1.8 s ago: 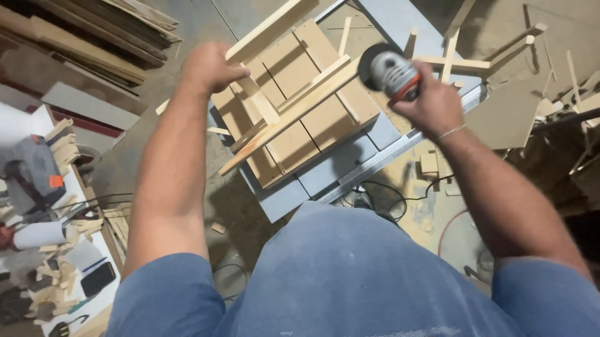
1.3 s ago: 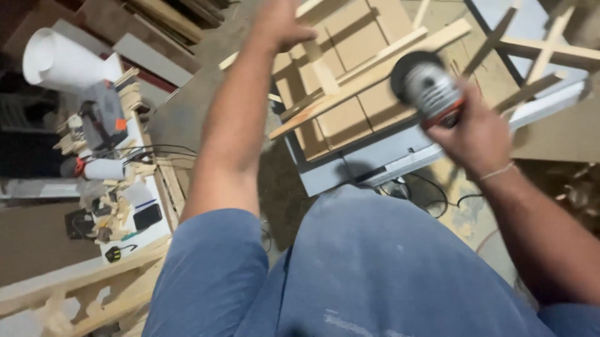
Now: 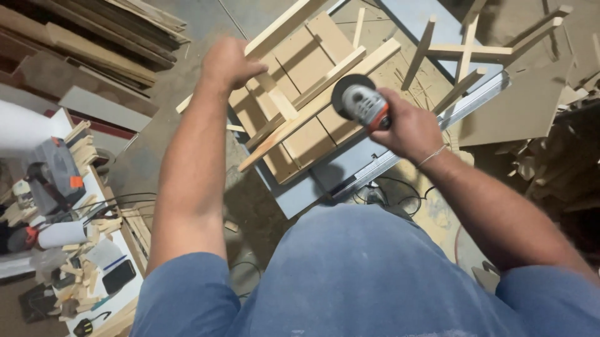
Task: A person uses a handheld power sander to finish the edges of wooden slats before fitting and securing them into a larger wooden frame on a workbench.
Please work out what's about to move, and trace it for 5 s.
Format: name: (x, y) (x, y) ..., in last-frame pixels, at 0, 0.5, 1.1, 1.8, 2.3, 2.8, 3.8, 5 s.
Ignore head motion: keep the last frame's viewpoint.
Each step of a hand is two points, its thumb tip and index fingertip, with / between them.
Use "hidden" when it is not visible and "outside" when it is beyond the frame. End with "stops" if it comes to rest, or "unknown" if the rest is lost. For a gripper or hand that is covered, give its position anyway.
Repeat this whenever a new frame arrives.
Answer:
grey and orange handheld disc sander: (371, 112) (473, 51) (436, 178) (337, 193) (333, 187) (326, 187) (330, 180) (329, 177)
four-legged wooden frame with cross brace: (286, 90) (292, 90) (307, 93) (298, 113) (301, 110) (298, 114) stops
left hand: (267, 68)/(245, 71) (273, 76)/(254, 80) (300, 127)/(298, 124) (324, 140)/(299, 124) (292, 91)/(263, 63) (286, 105)/(262, 81) (287, 105)/(261, 106) (287, 105)/(262, 97)
right hand: (370, 132)/(376, 96) (455, 78)/(483, 38) (420, 184)/(444, 170) (325, 206)/(342, 184) (322, 201)/(342, 177) (319, 202)/(332, 175) (323, 195)/(339, 170) (321, 193)/(337, 166)

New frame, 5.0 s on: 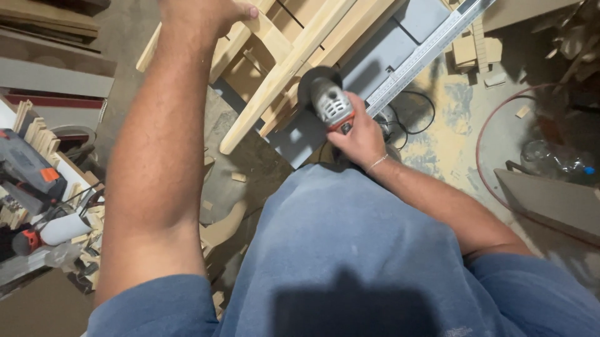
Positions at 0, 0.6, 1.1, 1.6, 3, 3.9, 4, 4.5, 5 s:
grey and orange handheld disc sander: (337, 112) (340, 118) (343, 111) (346, 110) (300, 156) (339, 111) (341, 110) (390, 68) (334, 122)
four-legged wooden frame with cross brace: (279, 36) (277, 35) (280, 36) (280, 31) (281, 26) (291, 12) (290, 11) (291, 18) (293, 18)
left hand: (260, 19)/(221, 14) (257, 18)/(223, 24) (259, 18)/(220, 15) (256, 17)/outside (259, 21)/outside (255, 20)/outside (254, 27)/outside stops
right hand: (331, 135)/(346, 95) (334, 138)/(346, 101) (335, 132)/(352, 95) (341, 133)/(356, 92) (304, 167)/(301, 144) (337, 129)/(340, 92) (336, 133)/(348, 88) (379, 88)/(408, 47) (333, 140)/(340, 100)

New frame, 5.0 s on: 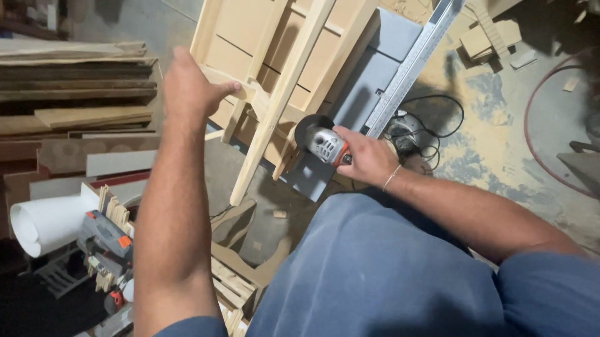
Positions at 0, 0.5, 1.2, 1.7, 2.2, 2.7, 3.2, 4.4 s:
grey and orange handheld disc sander: (334, 150) (326, 140) (326, 137) (327, 134) (330, 154) (318, 170) (420, 32) (498, 73)
four-legged wooden frame with cross brace: (270, 75) (267, 78) (268, 79) (267, 78) (269, 79) (269, 78) (268, 78) (201, 56)
left hand: (241, 86)/(194, 69) (240, 86)/(193, 66) (241, 88)/(195, 71) (241, 87)/(194, 71) (242, 87)/(195, 69) (241, 90)/(196, 71) (238, 88)/(193, 66) (195, 49)/(130, 27)
right hand: (337, 166)/(335, 129) (329, 159)/(326, 123) (328, 155)/(326, 121) (327, 150)/(327, 114) (331, 170)/(327, 136) (321, 182)/(319, 161) (400, 53)/(433, 9) (478, 87)/(504, 70)

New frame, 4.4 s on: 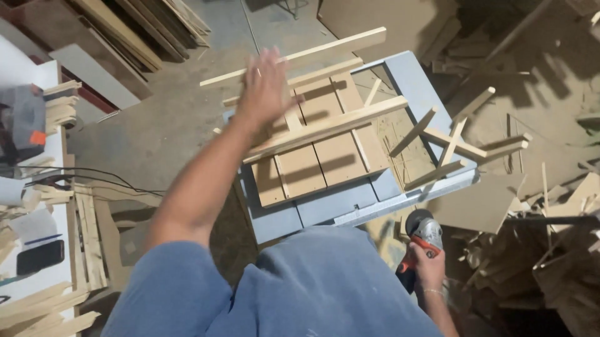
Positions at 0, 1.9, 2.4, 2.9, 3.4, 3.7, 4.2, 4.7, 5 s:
grey and orange handheld disc sander: (424, 245) (363, 235) (275, 211) (303, 194) (446, 158) (432, 158) (256, 218) (331, 180) (431, 152)
four-legged wooden frame with cross brace: (305, 103) (315, 132) (311, 122) stops
left hand: (309, 99)/(285, 57) (310, 99)/(295, 87) (306, 98)/(296, 85) (306, 99)/(292, 87) (307, 103)/(288, 96) (307, 102)/(292, 91) (310, 106)/(297, 96) (306, 105)/(292, 95) (306, 105)/(291, 96)
right hand: (412, 245)/(427, 246) (349, 247)/(370, 223) (287, 231)/(281, 193) (305, 214)/(311, 177) (427, 170)/(453, 151) (416, 171)/(440, 150) (268, 237)/(258, 196) (330, 201)/(338, 165) (415, 171)/(436, 144)

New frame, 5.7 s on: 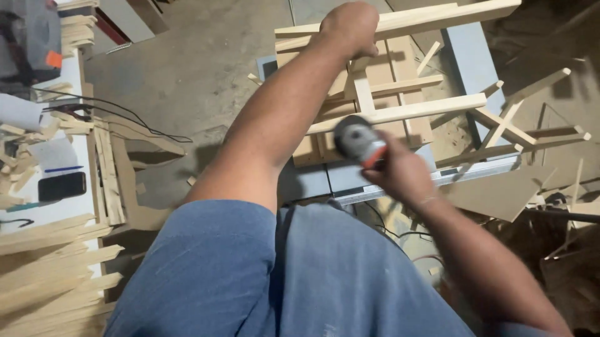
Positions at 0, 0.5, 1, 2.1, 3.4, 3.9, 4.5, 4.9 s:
grey and orange handheld disc sander: (368, 150) (301, 165) (325, 157) (341, 153) (538, 149) (428, 215) (369, 186) (356, 180)
four-legged wooden frame with cross brace: (371, 84) (371, 84) (372, 82) (378, 84) (387, 87) (385, 101) (386, 94) (375, 101)
left hand: (374, 55)/(362, 43) (378, 61)/(361, 44) (377, 58)/(362, 45) (373, 45)/(350, 35) (371, 60)/(356, 48) (366, 114)/(367, 106) (385, 129)/(365, 110) (367, 89)/(368, 39)
right hand: (364, 175)/(377, 134) (307, 186)/(306, 143) (328, 182)/(334, 141) (342, 177)/(356, 136) (511, 154)/(542, 141) (414, 217)/(428, 211) (361, 201)/(378, 174) (348, 192)/(367, 168)

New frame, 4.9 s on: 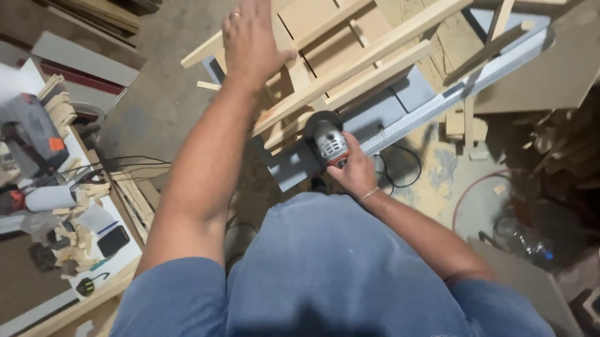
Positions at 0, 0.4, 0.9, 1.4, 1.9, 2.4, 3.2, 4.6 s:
grey and orange handheld disc sander: (336, 153) (349, 145) (332, 151) (312, 163) (299, 168) (384, 124) (401, 114) (336, 133)
right hand: (332, 169)/(343, 134) (337, 160)/(359, 130) (327, 166)/(345, 136) (313, 177)/(323, 147) (300, 183)/(307, 150) (369, 136)/(401, 112) (379, 124)/(413, 106) (331, 150)/(343, 125)

